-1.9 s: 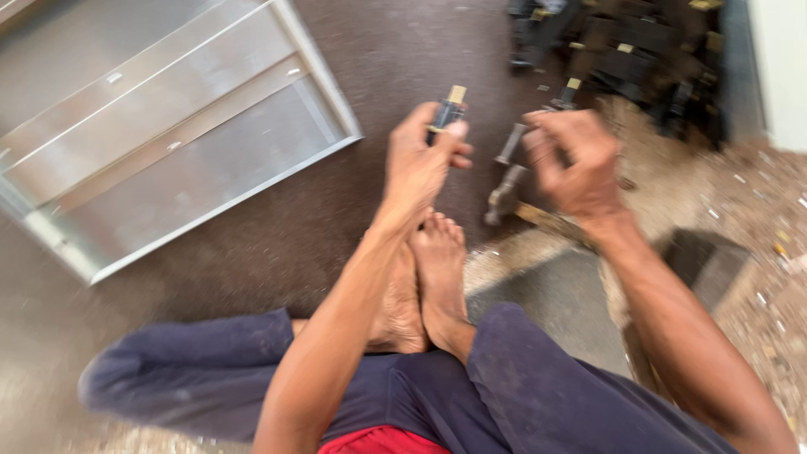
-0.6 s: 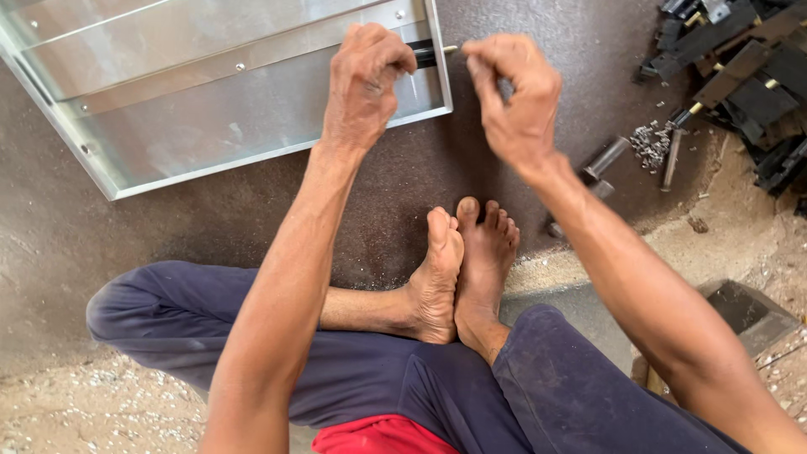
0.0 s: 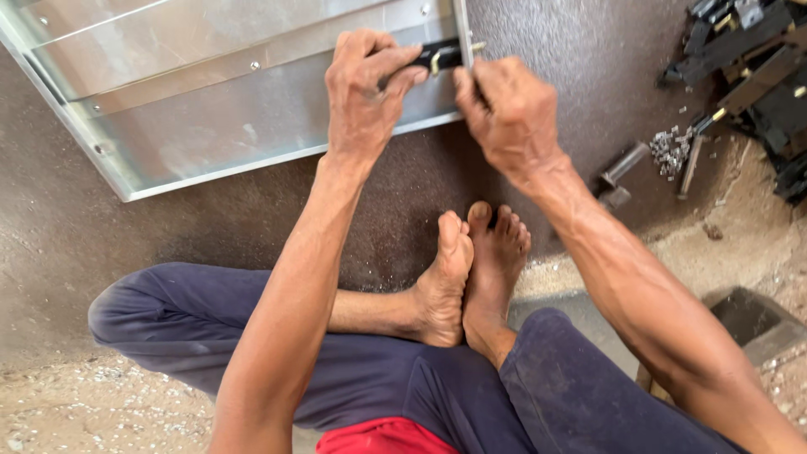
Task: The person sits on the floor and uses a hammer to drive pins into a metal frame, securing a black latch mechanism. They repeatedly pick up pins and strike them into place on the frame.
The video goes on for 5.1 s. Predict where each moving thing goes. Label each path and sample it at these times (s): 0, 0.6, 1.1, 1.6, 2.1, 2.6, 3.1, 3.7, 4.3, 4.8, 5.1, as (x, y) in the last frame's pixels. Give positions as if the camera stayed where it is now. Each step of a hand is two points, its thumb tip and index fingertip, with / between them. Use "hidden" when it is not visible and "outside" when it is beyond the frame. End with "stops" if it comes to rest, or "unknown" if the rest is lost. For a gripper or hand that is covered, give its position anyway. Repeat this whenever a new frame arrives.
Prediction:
rectangular metal frame panel: (240, 57) (265, 45) stops
black latch with brass pin: (439, 55) (474, 34) (464, 33) (475, 39) (483, 47) (485, 63) stops
wooden-handled hammer: (614, 208) (614, 208) (563, 122) (557, 86) (579, 180) (606, 213) (606, 213) (571, 162) (700, 112) (567, 90) (698, 175)
thin steel punch rod: (691, 165) (691, 165) (691, 165) (691, 165) (691, 165) (684, 203) (582, 145) (527, 76) (483, 21) (522, 42) (547, 56)
thick steel cylinder: (624, 164) (624, 164) (624, 164) (624, 164) (624, 164) (624, 164) (624, 164) (624, 164) (624, 164) (624, 164) (663, 137)
left hand: (428, 72)/(421, 52) (447, 56)/(440, 40) (454, 42)/(438, 56) (451, 48)/(442, 52) (455, 56)/(449, 39) (642, 170)/(687, 156) (557, 144)/(569, 104) (468, 5)/outside (476, 24)/(481, 0) (469, 26)/outside (521, 62)/(538, 31)
right hand: (461, 85)/(474, 75) (614, 253)/(656, 227) (569, 198)/(564, 204) (553, 151)/(554, 165) (626, 210)/(641, 209) (680, 192)/(683, 183) (578, 134)/(581, 112) (593, 216)/(617, 199) (645, 215)/(610, 201) (589, 172)/(594, 193) (684, 249)/(659, 270)

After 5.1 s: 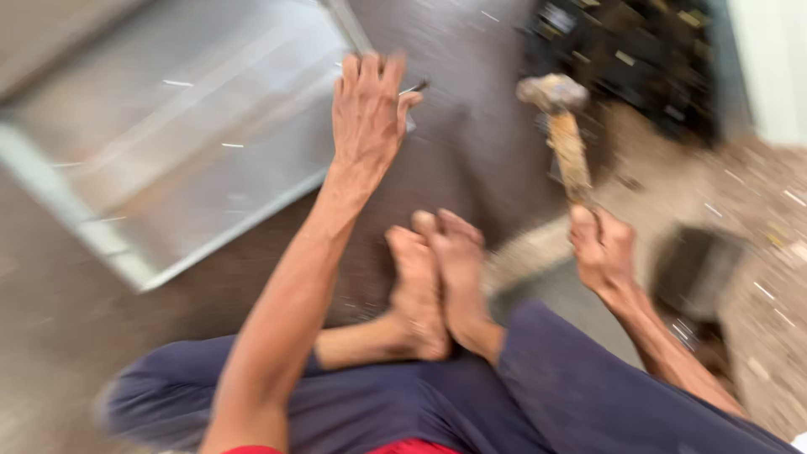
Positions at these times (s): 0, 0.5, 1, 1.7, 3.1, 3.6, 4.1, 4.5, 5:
rectangular metal frame panel: (195, 113) (195, 113) (195, 113) (195, 113) (195, 113) (195, 113) (195, 113) (100, 176) (225, 135)
black latch with brass pin: (343, 100) (343, 100) (343, 100) (343, 100) (401, 88) (396, 90) (379, 73) stops
wooden-handled hammer: (567, 149) (674, 166) (493, 145) (516, 81) (539, 205) (539, 205) (539, 205) (539, 201) (540, 195)
thin steel punch rod: (415, 88) outside stops
thick steel cylinder: (539, 130) (555, 77) (378, 61) (372, 64) (494, 122) stops
left hand: (410, 99)/(415, 74) (525, 113)/(537, 93) (369, 76)/(374, 47) (368, 72)/(373, 45) (384, 104)/(370, 77) (384, 103)/(377, 85) (390, 150)/(375, 131) (359, 97)/(333, 92) (369, 139)/(358, 133)
right hand: (583, 210)/(578, 235) (640, 232)/(619, 256) (511, 201)/(515, 226) (527, 159)/(519, 180) (586, 127)/(588, 128) (598, 133)/(597, 134) (512, 182)/(510, 174) (393, 107)/(400, 84) (548, 230)/(560, 219)

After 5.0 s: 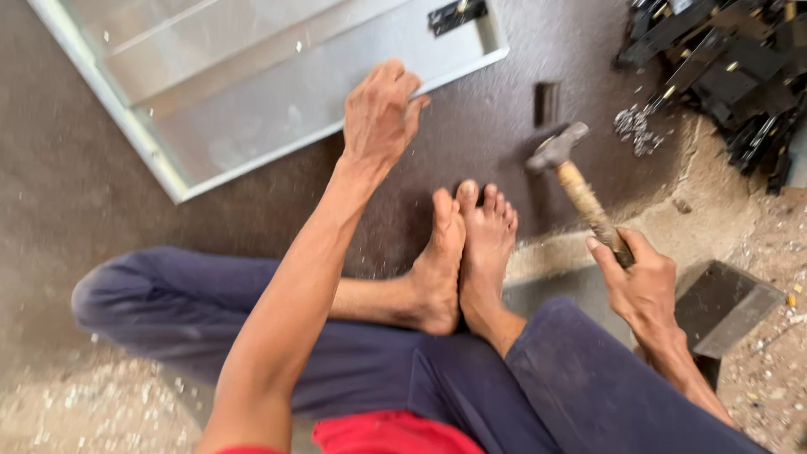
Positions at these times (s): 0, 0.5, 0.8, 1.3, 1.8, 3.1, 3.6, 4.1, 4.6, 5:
rectangular metal frame panel: (265, 50) (267, 54) (266, 54) (260, 48) (262, 34) (266, 10) (266, 10) outside (258, 53) (258, 53)
wooden-handled hammer: (583, 195) (514, 97) (526, 94) (519, 99) (509, 106) (504, 115) (570, 135) (570, 143) (570, 152) (570, 152)
left hand: (424, 93)/(414, 83) (426, 92)/(417, 84) (426, 95)/(420, 83) (432, 91)/(421, 81) outside outside (446, 47)/(403, 4) unknown
right hand: (594, 235)/(607, 225) (518, 165)/(522, 178) (528, 164)/(528, 191) (524, 160)/(526, 182) (528, 158)/(528, 180) (532, 173)/(528, 191) (585, 181)/(604, 174) (527, 95)/(524, 71) (570, 75)/(559, 46) (701, 36)/(679, 21)

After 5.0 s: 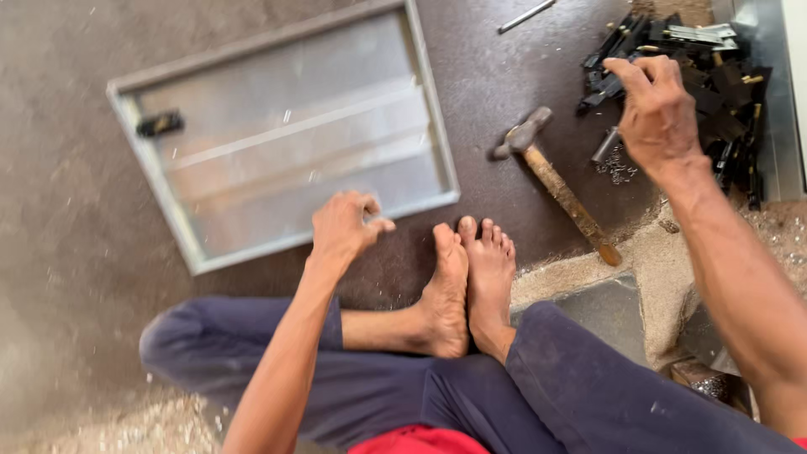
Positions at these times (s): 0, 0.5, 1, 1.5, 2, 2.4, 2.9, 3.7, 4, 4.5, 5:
rectangular metal frame panel: (290, 141) (290, 141) (290, 141) (290, 141) (290, 141) (290, 141) (286, 120) stops
black latch with brass pin: hidden (562, 99) (374, 74) (393, 59) (382, 51) (385, 35) (398, 28) (393, 40) (401, 33) (402, 39) (407, 38)
wooden-handled hammer: (555, 183) (555, 183) (555, 183) (555, 183) (555, 183) (555, 183) (555, 183) (513, 112) (479, 89) (513, 97) (546, 168)
thin steel punch rod: (526, 16) (526, 16) (526, 16) (526, 16) (526, 16) (526, 16) (526, 16) (526, 16) (526, 16) (526, 16) (480, 23)
left hand: (393, 222)/(373, 207) (537, 150)/(530, 97) (363, 89)/(360, 50) (376, 70)/(379, 51) (369, 60)/(371, 49) (376, 58)/(367, 41) (385, 54)/(378, 37) (398, 60)/(379, 59) (391, 61)/(384, 62) (392, 65)/(383, 46) outside
right hand: (620, 88)/(600, 79) (588, 87)/(592, 76) (606, 157)/(606, 153) (598, 119)/(604, 124) (416, 76)/(417, 59) (426, 22)/outside (420, 47)/(427, 49) (509, 158)/(515, 158) (484, 126)/(496, 151) (507, 129)/(512, 156) (551, 198)/(549, 212)

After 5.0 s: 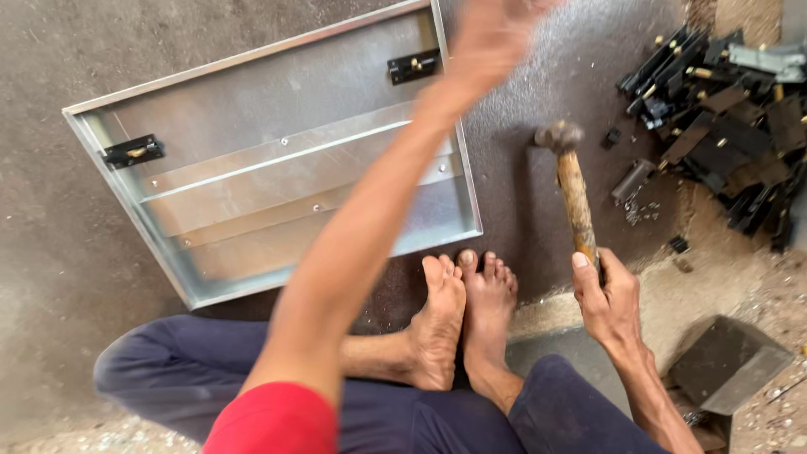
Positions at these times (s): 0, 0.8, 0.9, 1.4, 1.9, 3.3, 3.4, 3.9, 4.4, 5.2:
wooden-handled hammer: (574, 195) (681, 131) (515, 98) (631, 150) (770, 214) (551, 183) (555, 183) (572, 103) (590, 74) (535, 148)
thin steel punch rod: (506, 28) (442, 37) (443, 43) (467, 54) outside stops
thick steel cylinder: (633, 180) (633, 180) (633, 180) (646, 172) (659, 163) (425, 34) (425, 26) (432, 21) (432, 12) (430, 9)
left hand: (547, 8)/outside (433, 57)/(441, 31) (433, 55)/(441, 28) (438, 61)/(448, 37) (641, 182)/(646, 181) (431, 44)/(442, 6) (430, 42)/(433, 5) (428, 38)/(431, 10) (430, 34)/outside (428, 38)/(430, 18)
right hand: (578, 255)/(574, 265) (600, 202)/(581, 217) (548, 177)/(557, 218) (634, 226)/(614, 256) (733, 293)/(685, 311) (565, 241)/(560, 271) (572, 245)/(566, 275) (579, 188)/(566, 217) (584, 164)/(565, 193) (544, 210)/(547, 232)

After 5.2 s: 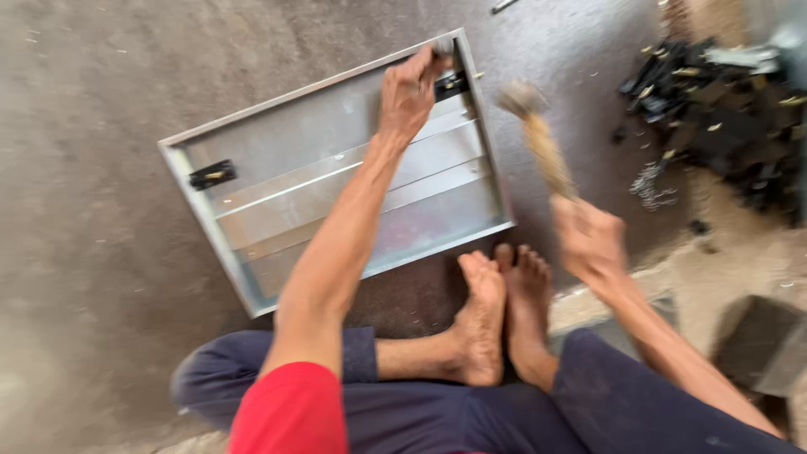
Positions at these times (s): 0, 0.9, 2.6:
rectangular metal frame panel: (343, 174) (343, 174) (163, 278)
wooden-handled hammer: (545, 151) (604, 266) (604, 266)
thick steel cylinder: (443, 48) (662, 160) (662, 160)
left hand: (446, 68)/(447, 52) (420, 224)/(403, 229) (361, 194)/(335, 189)
right hand: (560, 202)/(565, 224) (653, 205)/(660, 211) (445, 125)/(458, 116)

